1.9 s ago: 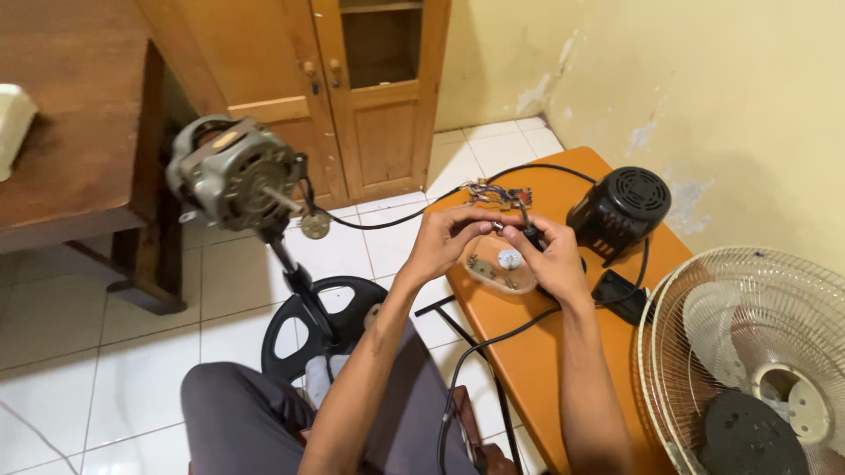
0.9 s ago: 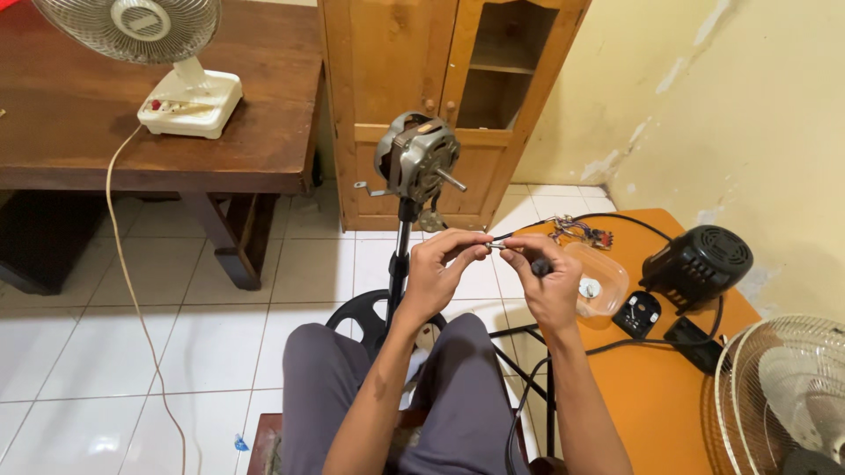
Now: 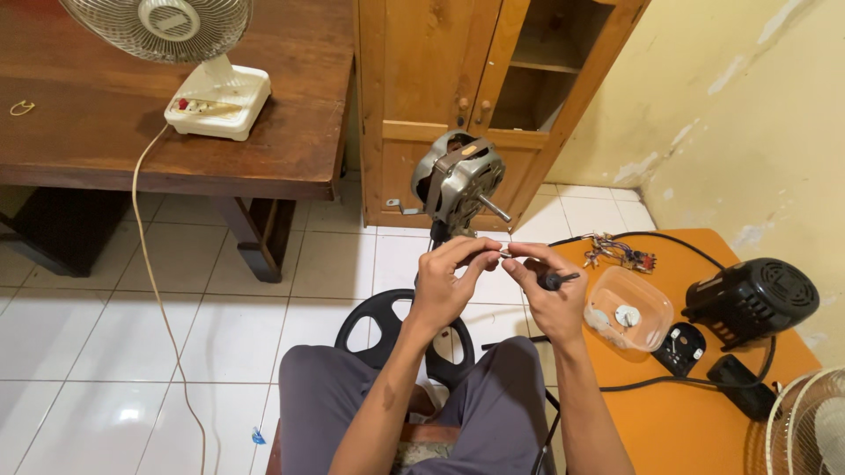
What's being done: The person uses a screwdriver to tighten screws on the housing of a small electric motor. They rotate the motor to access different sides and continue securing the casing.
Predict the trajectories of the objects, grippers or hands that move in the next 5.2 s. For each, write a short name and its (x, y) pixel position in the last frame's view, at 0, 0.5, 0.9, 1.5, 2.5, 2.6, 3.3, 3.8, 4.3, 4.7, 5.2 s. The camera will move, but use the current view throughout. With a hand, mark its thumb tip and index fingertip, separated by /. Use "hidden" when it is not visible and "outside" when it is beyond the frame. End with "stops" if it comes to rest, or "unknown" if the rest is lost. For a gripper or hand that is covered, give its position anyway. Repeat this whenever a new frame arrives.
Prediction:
black-handled screwdriver: (551, 280) (547, 275) (550, 272) (574, 257) (537, 218) (537, 219) (542, 209) (542, 197) (550, 214) (542, 211) (546, 194)
metal fan motor on black stand: (458, 179) (458, 179) (458, 179) (458, 179) (458, 198) (460, 200) (463, 213) (461, 213) (463, 214) (463, 218) (463, 223)
small silver screw: (504, 252) (501, 250) (501, 249) (526, 228) (498, 184) (499, 186) stops
left hand: (492, 255)/(495, 243) (489, 251)/(492, 239) (491, 247)/(494, 238) (487, 218)/(489, 203) (479, 138)/(486, 149) (483, 141)/(487, 151) (490, 161)/(488, 165) (490, 161)/(486, 165) (489, 162)/(486, 165) (494, 168)/(487, 165) (493, 180)/(482, 174)
right hand: (509, 262)/(512, 250) (510, 254)/(504, 248) (512, 251)/(507, 245) (536, 232)/(534, 229) (506, 191)/(510, 186) (507, 191)/(512, 188) (498, 197)/(498, 179) (500, 201)/(499, 182) (502, 198)/(507, 192) (499, 196)/(505, 192) (498, 192)/(505, 186)

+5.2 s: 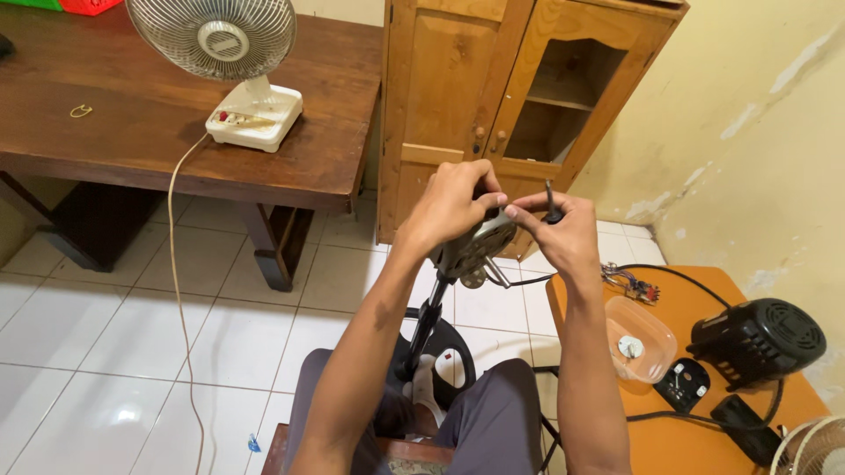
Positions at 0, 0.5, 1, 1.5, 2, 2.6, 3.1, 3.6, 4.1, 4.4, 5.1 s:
black-handled screwdriver: (553, 214) (537, 197) (538, 195) (530, 185) (536, 201) (535, 234) (530, 233) (534, 215) (517, 190) stops
small silver screw: (506, 208) (495, 196) (497, 195) (490, 188) hidden hidden hidden hidden hidden hidden hidden
left hand: (504, 198)/(493, 192) (483, 179)/(469, 182) (477, 163)/(466, 167) (473, 168)/(463, 167) (472, 165)/(462, 162) (489, 171)/(480, 169) (491, 171)/(480, 171) (484, 170)/(472, 172) (463, 179)/(453, 178) (441, 172)/(443, 159) (453, 178)/(450, 172)
right hand: (508, 209)/(514, 204) (499, 195)/(502, 192) (500, 195)/(501, 191) (494, 188)/(506, 185) (527, 205)/(527, 198) (526, 234)/(528, 229) (523, 235)/(522, 231) (527, 216)/(526, 206) (503, 193)/(505, 182) (513, 198)/(504, 174) (513, 199)/(508, 175)

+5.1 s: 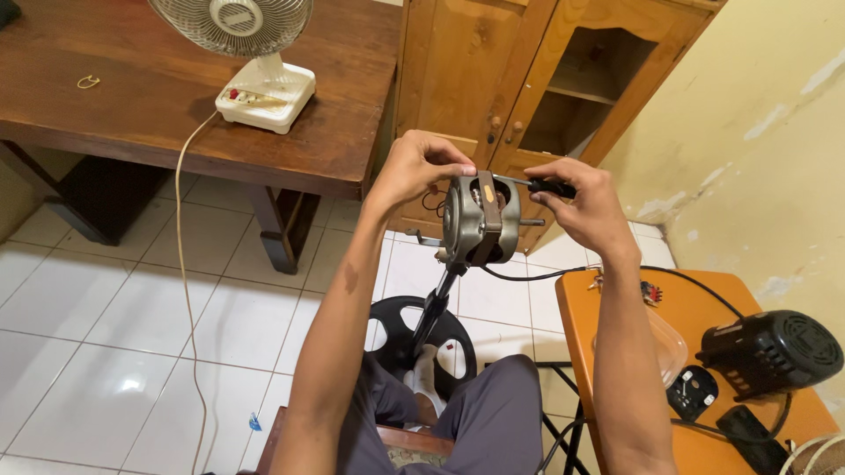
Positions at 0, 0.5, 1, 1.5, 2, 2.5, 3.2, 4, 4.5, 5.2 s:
right hand: (533, 196)/(529, 171) (536, 196)/(532, 172) (535, 197)/(534, 174) (537, 193)/(537, 173) (538, 196)/(539, 178) stops

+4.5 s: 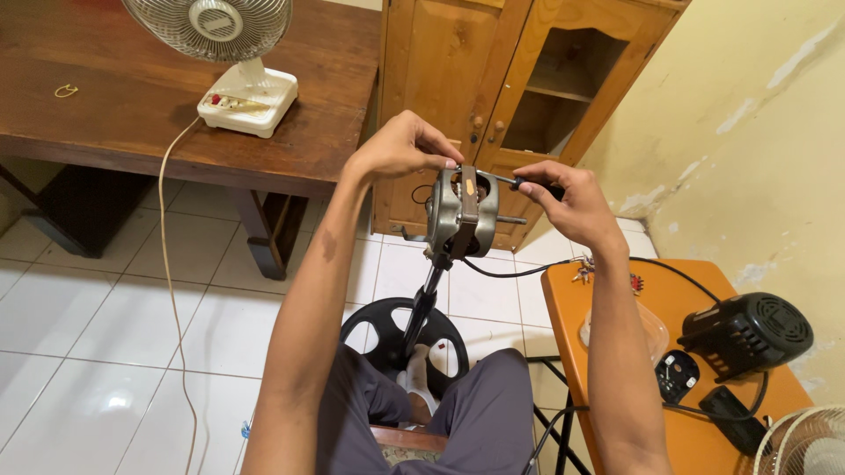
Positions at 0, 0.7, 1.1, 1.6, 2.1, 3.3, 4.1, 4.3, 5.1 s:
right hand: (522, 189)/(518, 175) (522, 190)/(517, 176) (523, 187)/(519, 174) (523, 185)/(519, 172) (523, 194)/(533, 176) (531, 197)/(534, 178) (534, 196)/(532, 186) (533, 198)/(528, 188) (537, 199)/(542, 186)

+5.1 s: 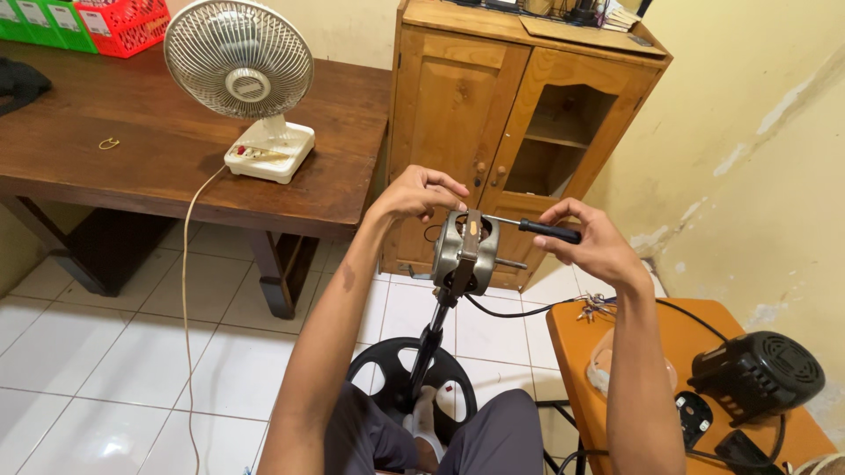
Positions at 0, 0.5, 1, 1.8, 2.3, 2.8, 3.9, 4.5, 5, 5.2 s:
black-handled screwdriver: (527, 226) (528, 226) (527, 226) (528, 226) (526, 228) (526, 231) (520, 252) (509, 256) stops
left hand: (458, 206)/(462, 197) (459, 207)/(463, 198) (458, 206)/(463, 198) (460, 206)/(463, 197) (456, 207)/(460, 197) (462, 203)/(466, 197) (489, 249)/(483, 210) (486, 252)/(475, 210) stops
right hand: (539, 237)/(544, 225) (540, 230)/(540, 228) (539, 237)/(542, 226) (541, 232)/(544, 231) (539, 228)/(536, 235) (531, 242)/(534, 235) (521, 263)/(534, 256) (508, 264)/(516, 256) (511, 257)/(519, 259) (513, 256)/(519, 265)

